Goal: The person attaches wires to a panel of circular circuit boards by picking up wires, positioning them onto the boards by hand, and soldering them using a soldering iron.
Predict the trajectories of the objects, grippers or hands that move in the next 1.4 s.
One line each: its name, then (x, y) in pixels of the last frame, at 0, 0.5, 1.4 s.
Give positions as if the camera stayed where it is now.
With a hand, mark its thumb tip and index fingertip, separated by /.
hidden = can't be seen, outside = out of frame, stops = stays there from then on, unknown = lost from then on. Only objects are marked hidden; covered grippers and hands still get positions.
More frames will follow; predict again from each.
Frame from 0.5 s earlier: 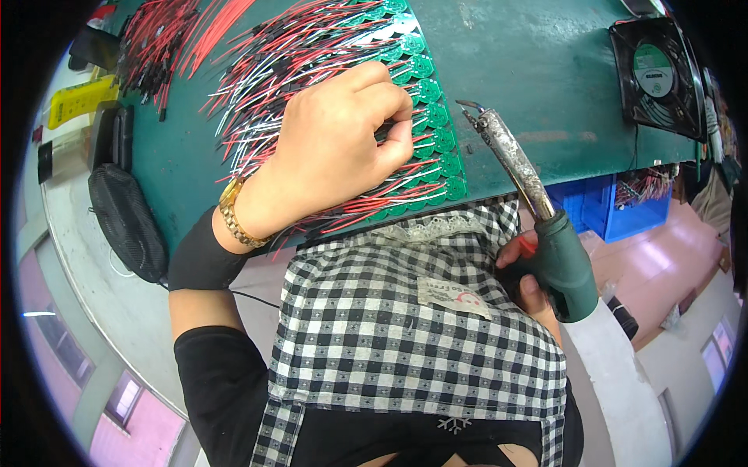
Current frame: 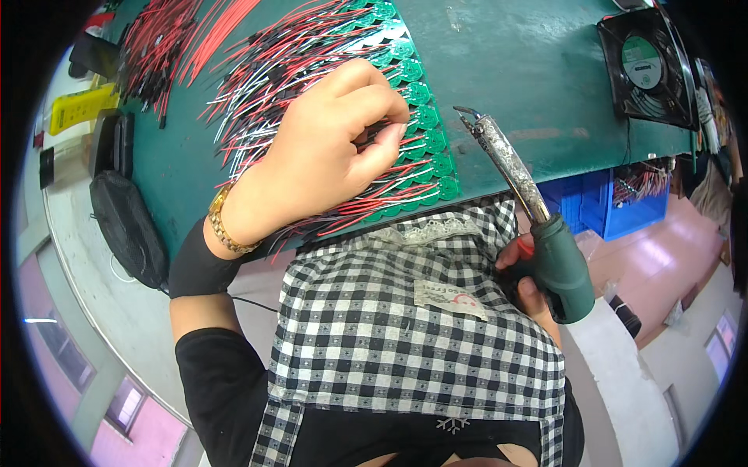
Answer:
left hand: (390, 129)/(399, 121) (404, 128)/(413, 123) (417, 140)/(416, 134)
right hand: (511, 294)/(520, 230) (520, 280)/(514, 264) (515, 279)/(506, 263)

